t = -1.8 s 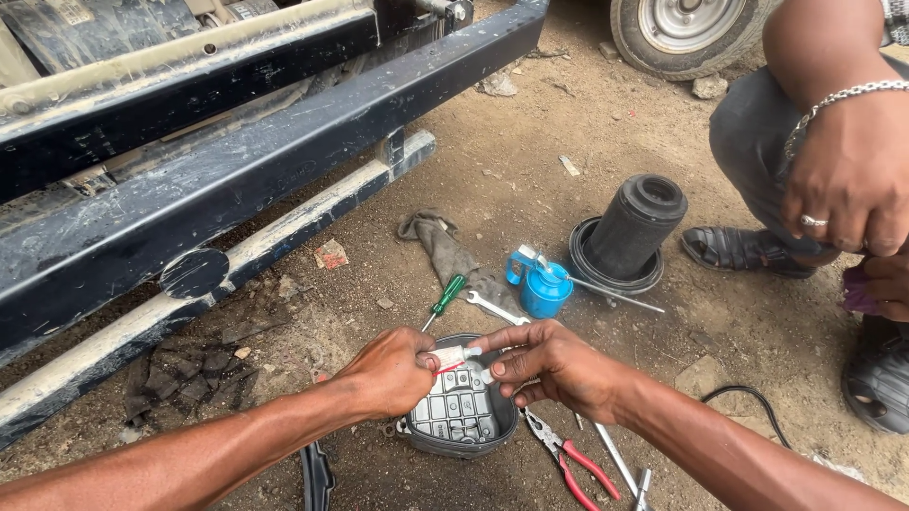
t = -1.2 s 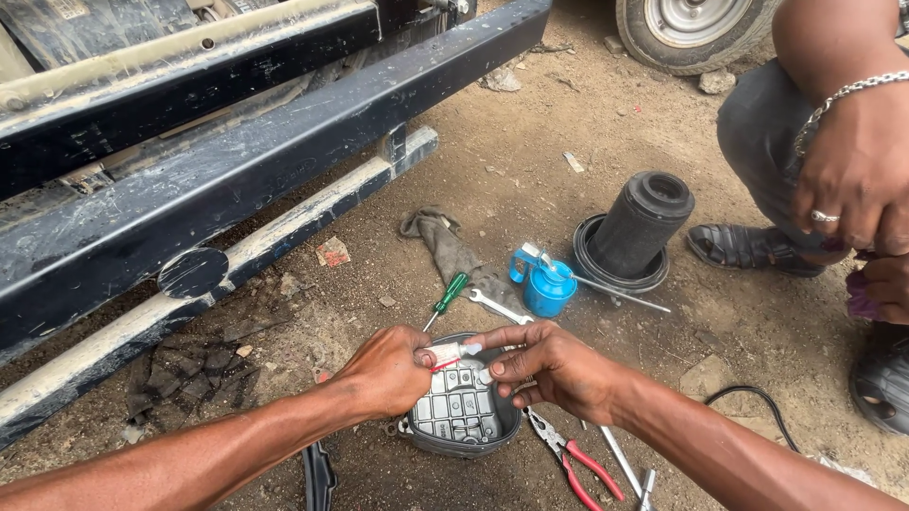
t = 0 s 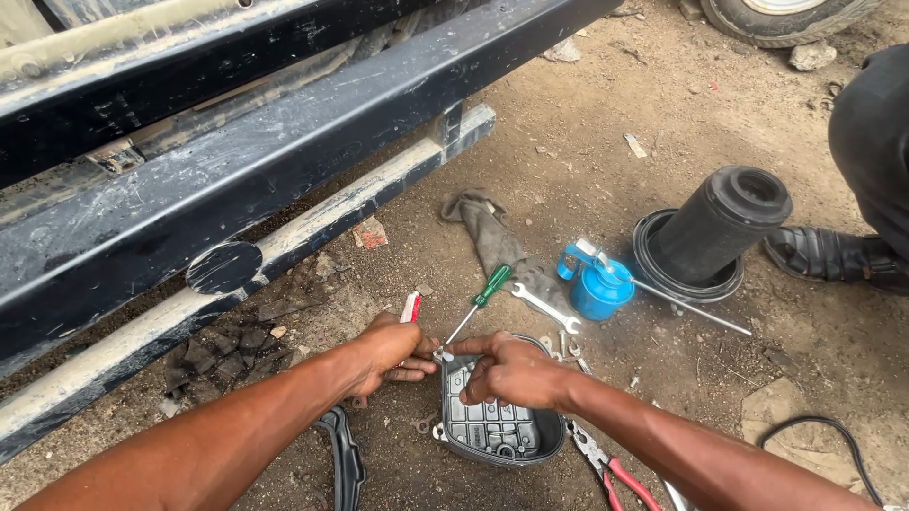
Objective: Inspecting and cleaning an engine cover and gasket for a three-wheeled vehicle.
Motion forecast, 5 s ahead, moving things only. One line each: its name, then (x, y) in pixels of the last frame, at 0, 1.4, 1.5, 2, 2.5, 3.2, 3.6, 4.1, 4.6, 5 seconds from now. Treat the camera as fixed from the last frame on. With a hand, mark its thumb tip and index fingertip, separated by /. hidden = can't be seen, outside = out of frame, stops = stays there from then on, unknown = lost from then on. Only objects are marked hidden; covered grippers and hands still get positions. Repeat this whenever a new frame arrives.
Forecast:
left hand: (427, 343)/(435, 348) (429, 341)/(435, 350) (432, 339)/(437, 348) (432, 341)/(435, 348) (434, 344)/(437, 352) (438, 347)/(437, 355) (431, 351)/(430, 357) (437, 353)/(435, 361) (434, 351)/(432, 357) (425, 356)/(417, 346)
right hand: (465, 398)/(453, 349) (482, 414)/(458, 347) (480, 417)/(456, 348) (488, 443)/(450, 388) (508, 489)/(449, 438) (529, 496)/(455, 451) (581, 485)/(500, 451) (576, 500)/(492, 456) (631, 479)/(549, 438) outside/(539, 451)

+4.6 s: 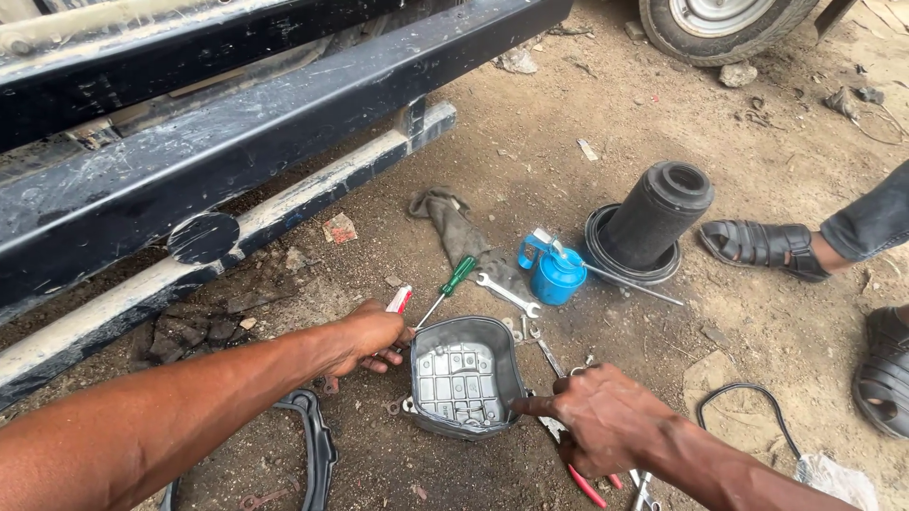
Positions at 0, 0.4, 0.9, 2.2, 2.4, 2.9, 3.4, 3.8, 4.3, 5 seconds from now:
right hand: (588, 438)/(516, 408) (537, 502)/(507, 421) (575, 458)/(518, 389) (526, 469)/(472, 407) (591, 487)/(534, 402) (514, 502)/(513, 435) (499, 498)/(501, 442) (492, 490)/(492, 442) (467, 487)/(454, 443) (547, 456)/(526, 371)

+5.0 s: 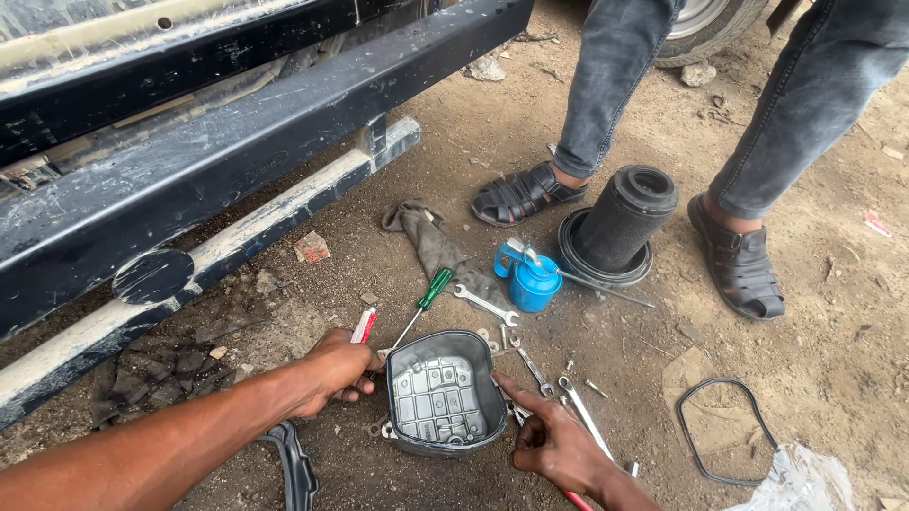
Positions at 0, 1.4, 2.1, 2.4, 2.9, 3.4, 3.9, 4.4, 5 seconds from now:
left hand: (377, 362)/(370, 362) (373, 361)/(366, 360) (374, 366)/(365, 362) (370, 365)/(359, 354) (369, 364)/(358, 351) (372, 361)/(354, 349) (370, 363)/(357, 356) (375, 360)/(366, 354) (373, 354)/(369, 357)
right hand: (523, 464)/(499, 379) (531, 449)/(494, 374) (543, 443)/(504, 354) (524, 383)/(480, 350) (540, 372)/(490, 349) (547, 425)/(494, 403) (534, 447)/(496, 411) (538, 401)/(500, 331) (538, 371)/(485, 334)

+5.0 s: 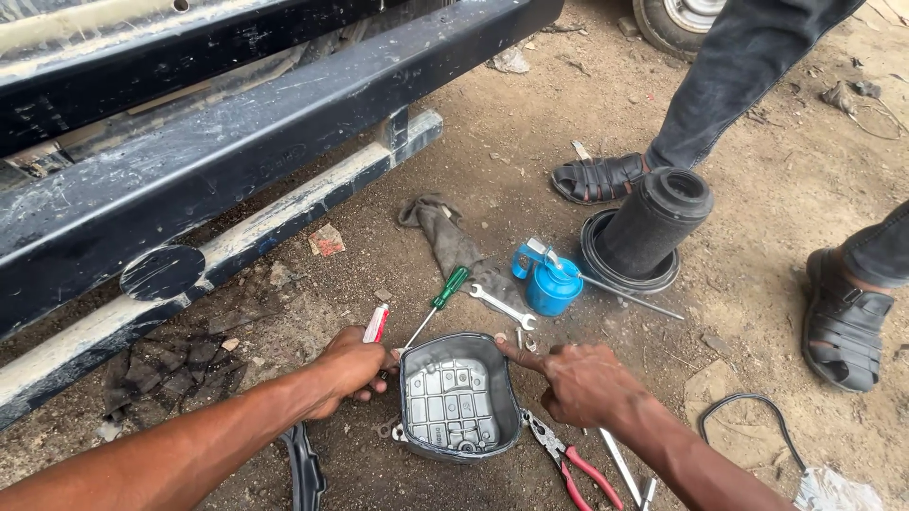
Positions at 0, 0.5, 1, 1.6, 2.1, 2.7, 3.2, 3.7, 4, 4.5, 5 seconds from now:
red and white sealant tube: (376, 325) (381, 330) (384, 303) (437, 349) (442, 362) (382, 326) (368, 316) (371, 316) stops
left hand: (391, 360)/(386, 361) (389, 365)/(386, 366) (390, 342)/(362, 307) (398, 368)/(415, 330) (404, 383)/(421, 346) (382, 347)/(374, 340) (375, 345)/(361, 344) (376, 345)/(365, 342) (378, 345)/(364, 339) (381, 345)/(368, 343) (381, 344)/(370, 344)
right hand: (564, 390)/(508, 345) (553, 368)/(493, 338) (580, 408)/(545, 338) (495, 399)/(485, 329) (488, 442)/(468, 376) (492, 428)/(511, 365) (414, 408)/(474, 335) (413, 417)/(456, 333) (435, 406)/(478, 332) (424, 404)/(472, 331) (400, 428)/(418, 343)

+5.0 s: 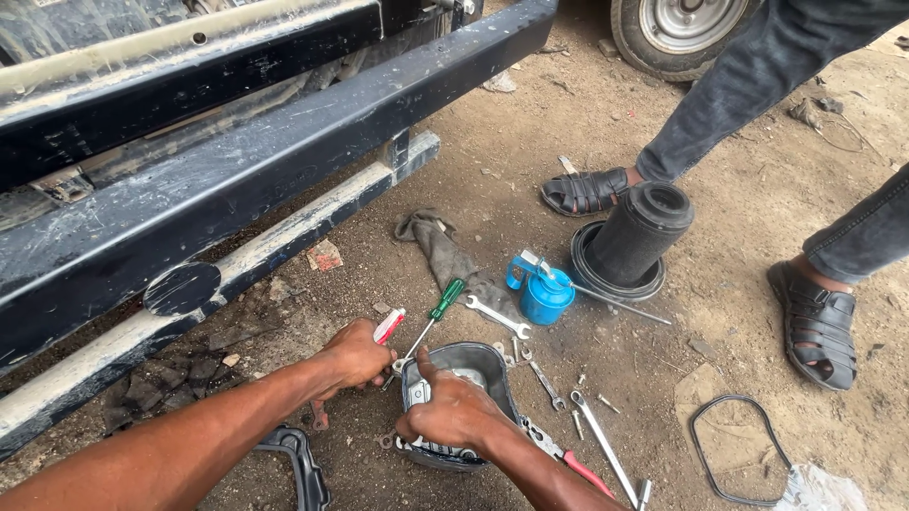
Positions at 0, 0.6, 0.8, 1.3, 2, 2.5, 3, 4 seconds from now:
red and white sealant tube: (388, 326) (384, 326) (384, 325) (387, 325) (380, 326) (380, 326) (388, 328) (472, 380)
left hand: (392, 355)/(381, 355) (389, 355)/(383, 355) (388, 356)/(383, 352) (391, 356)/(382, 352) (389, 356)/(376, 345) (388, 355)/(377, 348) (395, 358)/(385, 355) (491, 391)/(475, 399)
right hand: (419, 435)/(430, 352) (452, 417)/(442, 339) (454, 421)/(427, 342) (483, 404)/(446, 335) (470, 398)/(439, 339) (501, 357)/(464, 336) (507, 343)/(472, 323) (514, 387)/(527, 323)

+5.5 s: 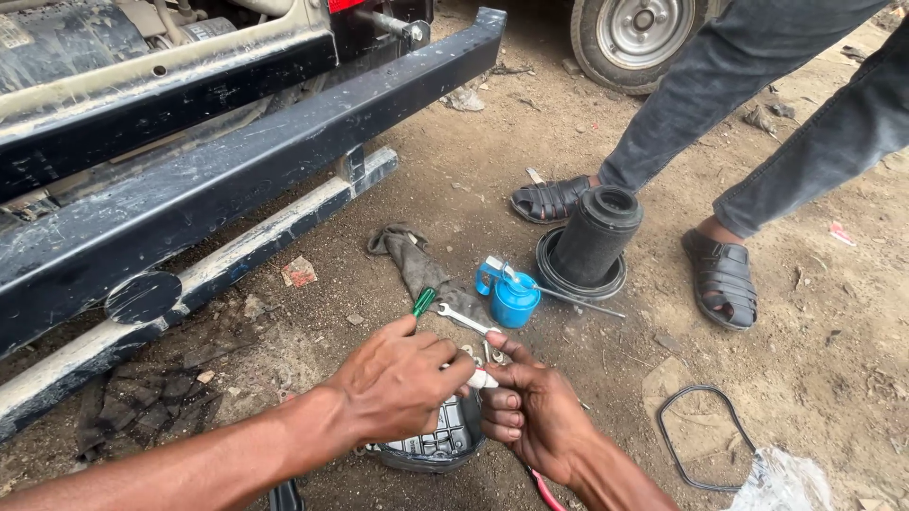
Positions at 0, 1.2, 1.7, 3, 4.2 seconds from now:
red and white sealant tube: (469, 376) (556, 425) stops
small white tube cap: (487, 380) (603, 436) (603, 436) (603, 436) hidden
left hand: (445, 386)/(446, 373) (356, 356)/(343, 330) (340, 383)/(324, 365) (325, 387)/(313, 368) (304, 387)/(292, 370)
right hand: (494, 369)/(487, 338) (603, 425)/(615, 397) (517, 456)/(488, 411) (526, 479)/(487, 440) (438, 363)/(403, 330)

